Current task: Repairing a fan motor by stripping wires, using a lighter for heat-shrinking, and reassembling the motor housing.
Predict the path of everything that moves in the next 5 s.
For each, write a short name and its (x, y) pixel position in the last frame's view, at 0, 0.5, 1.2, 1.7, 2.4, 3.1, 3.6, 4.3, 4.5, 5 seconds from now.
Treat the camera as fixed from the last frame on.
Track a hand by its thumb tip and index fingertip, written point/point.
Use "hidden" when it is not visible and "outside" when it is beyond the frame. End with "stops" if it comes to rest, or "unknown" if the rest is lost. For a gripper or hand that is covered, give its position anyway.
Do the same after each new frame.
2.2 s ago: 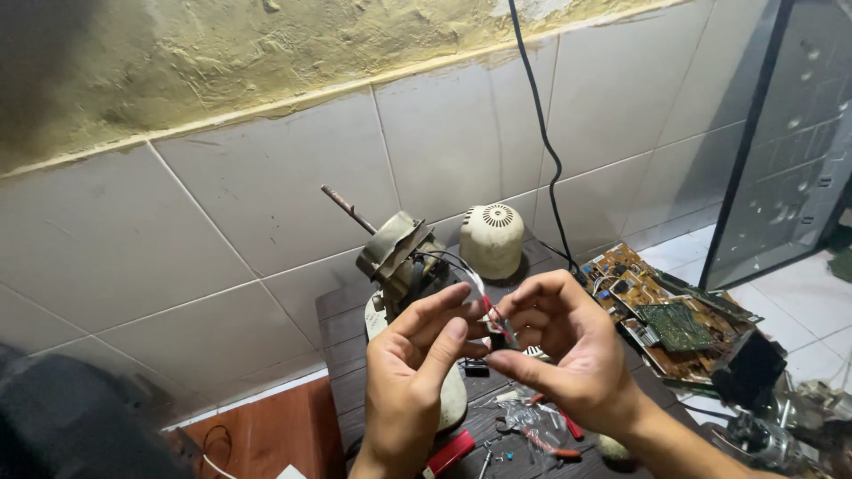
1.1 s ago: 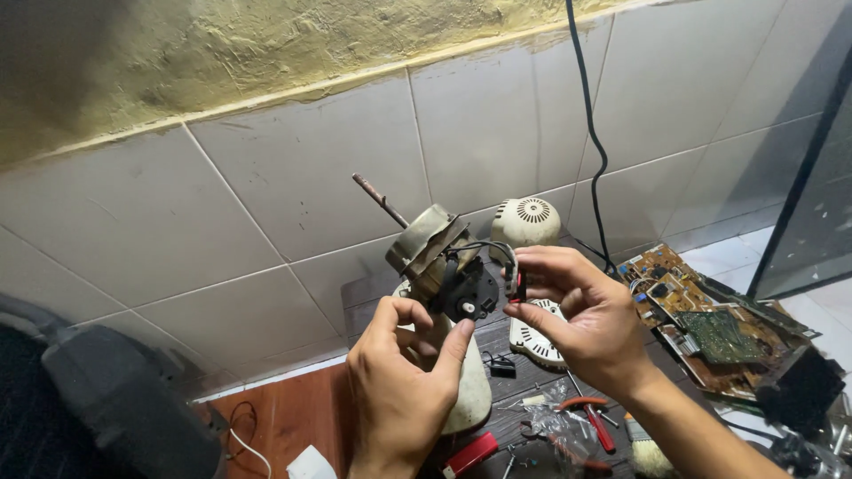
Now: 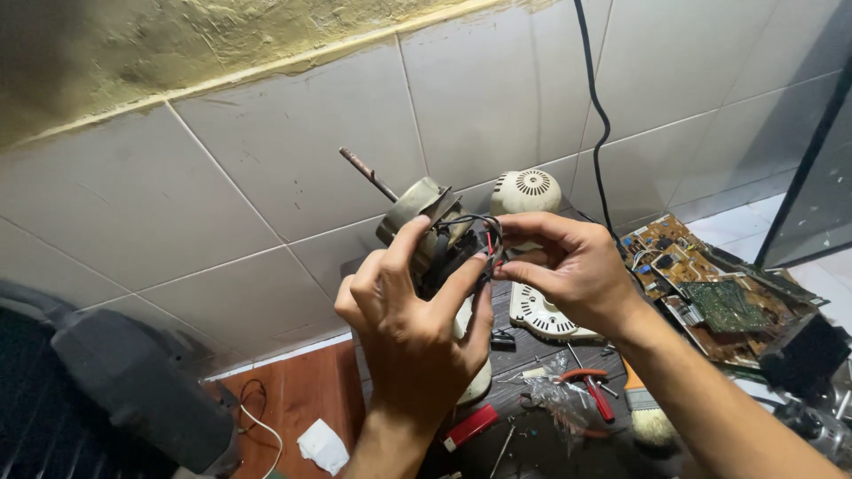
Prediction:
black capacitor with short black leads: (503, 342) (503, 342) (503, 342) (503, 342) (503, 342) (503, 342) (499, 349) (556, 269) (551, 257) (525, 252)
left hand: (484, 288)/(477, 255) (466, 291)/(472, 260) (464, 295)/(473, 258) (471, 296)/(477, 257) (479, 293)/(477, 256) (485, 289)/(476, 259) (482, 286)/(475, 258) (475, 287)/(473, 261) stops
right hand: (506, 275)/(493, 228) (502, 278)/(490, 238) (520, 283)/(508, 215) (524, 305)/(513, 261) (511, 283)/(502, 243) (530, 308)/(519, 286) (518, 355)/(515, 344) (581, 271)/(556, 255) (574, 266)/(556, 243) (553, 256)/(541, 239)

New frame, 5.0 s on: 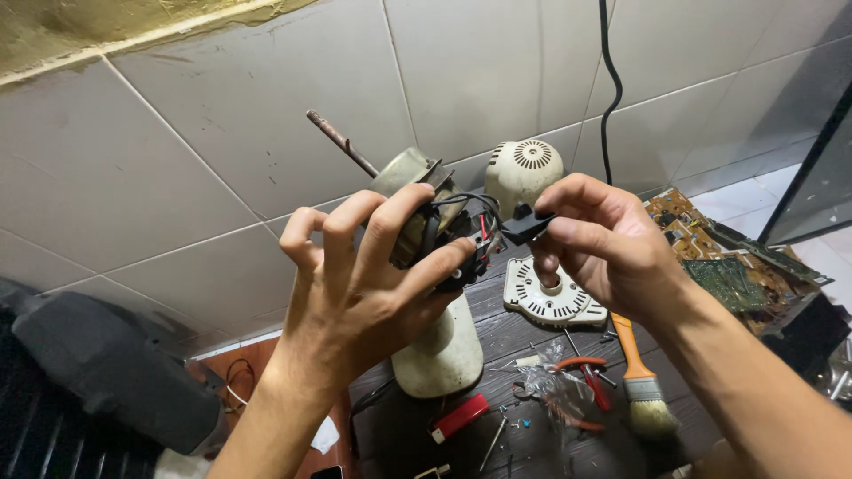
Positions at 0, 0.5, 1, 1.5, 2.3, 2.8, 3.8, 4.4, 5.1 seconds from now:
black capacitor with short black leads: (526, 226) (520, 238) (509, 241) (508, 237) (559, 225) (527, 320) (507, 236) (506, 238) (530, 231)
right hand: (559, 231)/(545, 211) (551, 236)/(538, 208) (527, 242)/(501, 213) (522, 241)/(516, 225) (578, 233)/(555, 203) (527, 336)/(510, 319) (523, 243)/(515, 216) (522, 248)/(512, 228) (548, 244)/(526, 213)

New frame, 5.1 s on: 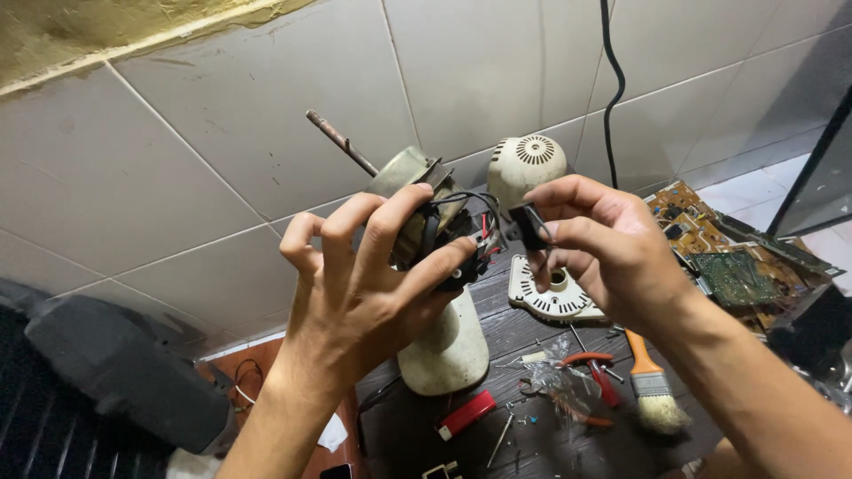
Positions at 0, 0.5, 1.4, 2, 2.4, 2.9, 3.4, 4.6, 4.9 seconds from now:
black capacitor with short black leads: (528, 228) (505, 377) (518, 396) stops
cream dome-shaped motor cover: (526, 170) (526, 170) (526, 170) (526, 170) (526, 170) (526, 170) (519, 186) (424, 465) (433, 471)
left hand: (460, 266)/(464, 237) (465, 273)/(463, 240) (464, 274)/(467, 236) (457, 270)/(472, 234) (464, 273)/(473, 231) (460, 272)/(472, 235) (468, 282)/(468, 232) (433, 272)/(462, 238) (428, 271)/(464, 240)
right hand: (548, 240)/(527, 210) (521, 374)/(508, 360) (515, 256)/(493, 201) (511, 263)/(484, 215) (513, 262)/(487, 209) (563, 211)/(563, 171) (519, 195)/(517, 122) (510, 359)/(616, 299) (513, 361)/(624, 301)

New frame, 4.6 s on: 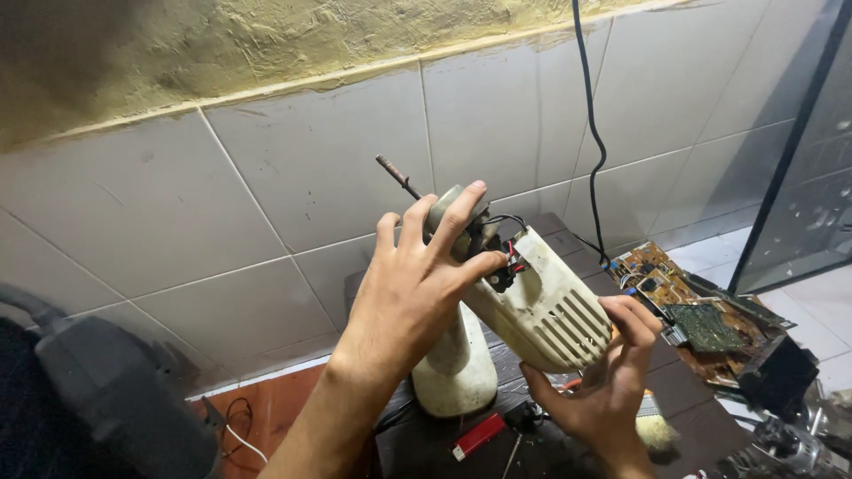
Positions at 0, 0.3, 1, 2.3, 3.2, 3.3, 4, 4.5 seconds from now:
cream dome-shaped motor cover: (546, 303) (549, 304) (570, 341) (531, 296) (640, 280) (635, 262) (500, 234) (495, 234)
left hand: (472, 279)/(496, 252) (467, 279)/(496, 254) (472, 279)/(500, 252) (465, 274)/(491, 248) (468, 274)/(506, 249) (465, 274)/(505, 249) (476, 280)/(506, 252) (505, 308)/(507, 265)
right hand: (527, 359)/(611, 300) (529, 360)/(617, 301) (626, 336)/(567, 336) (596, 319)/(543, 313) (692, 307)/(640, 284) (681, 288)/(651, 264) (499, 257)/(503, 199) (583, 358)/(570, 347)

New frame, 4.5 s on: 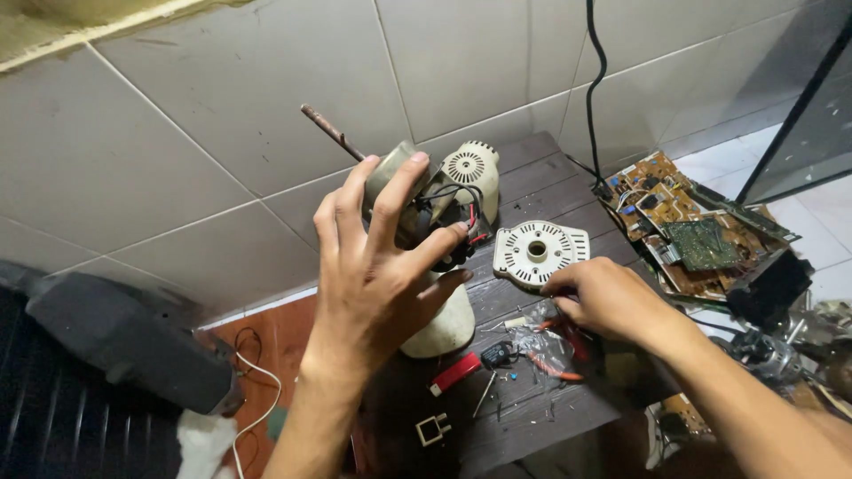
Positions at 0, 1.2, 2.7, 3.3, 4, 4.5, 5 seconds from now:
fan motor on cream stand: (402, 184) (397, 189) (409, 198) stops
clear plastic bag: (546, 346) (561, 381) (514, 427) stops
small metal screw: hidden hidden hidden (533, 319) (489, 246) (481, 249) (489, 251)
left hand: (463, 273)/(460, 225) (452, 228)/(449, 220) (462, 249)/(459, 232) (461, 255)/(463, 226) (461, 245)/(463, 223) stops
right hand: (563, 304)/(551, 292) (570, 373)/(560, 366) (542, 328)/(544, 324) (546, 325)/(547, 318) (503, 244)/(500, 223) (485, 247)/(486, 239) (502, 252)/(488, 229)

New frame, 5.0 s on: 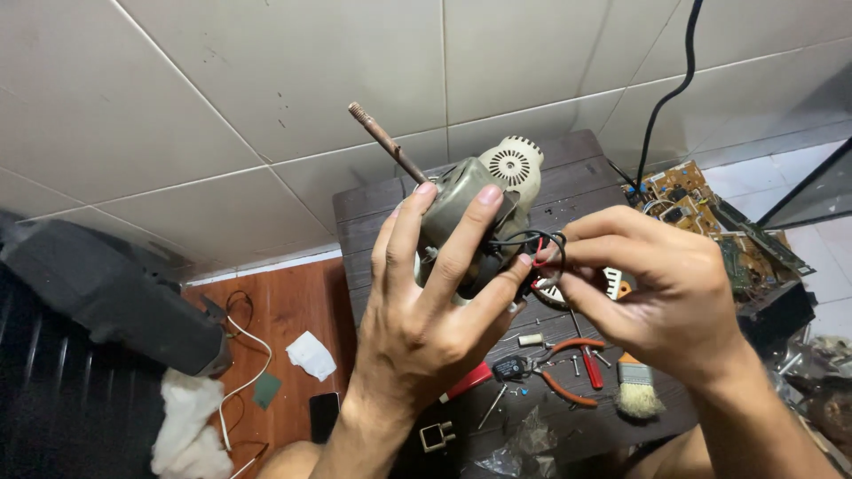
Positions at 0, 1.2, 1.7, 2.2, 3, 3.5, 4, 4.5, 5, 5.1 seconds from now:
red-handled screwdriver: (591, 367) (591, 367) (591, 367) (584, 355) (690, 327) (660, 323) (638, 346) (657, 332) (673, 310) (669, 294)
left hand: (511, 271)/(521, 249) (516, 283)/(524, 252) (517, 287)/(525, 247) (515, 294)/(523, 253) (515, 291)/(524, 252) (516, 286)/(521, 251) (514, 286)/(518, 249) (513, 264)/(503, 263) (514, 282)/(494, 236) (514, 279)/(492, 237)
right hand: (562, 282)/(552, 256) (555, 278)/(556, 258) (582, 293)/(583, 277) (582, 369)/(603, 369) (698, 352)/(684, 322) (683, 342)/(668, 294) (616, 344)/(648, 296) (659, 320)/(690, 304) (676, 308)/(709, 275) (664, 283)/(732, 293)

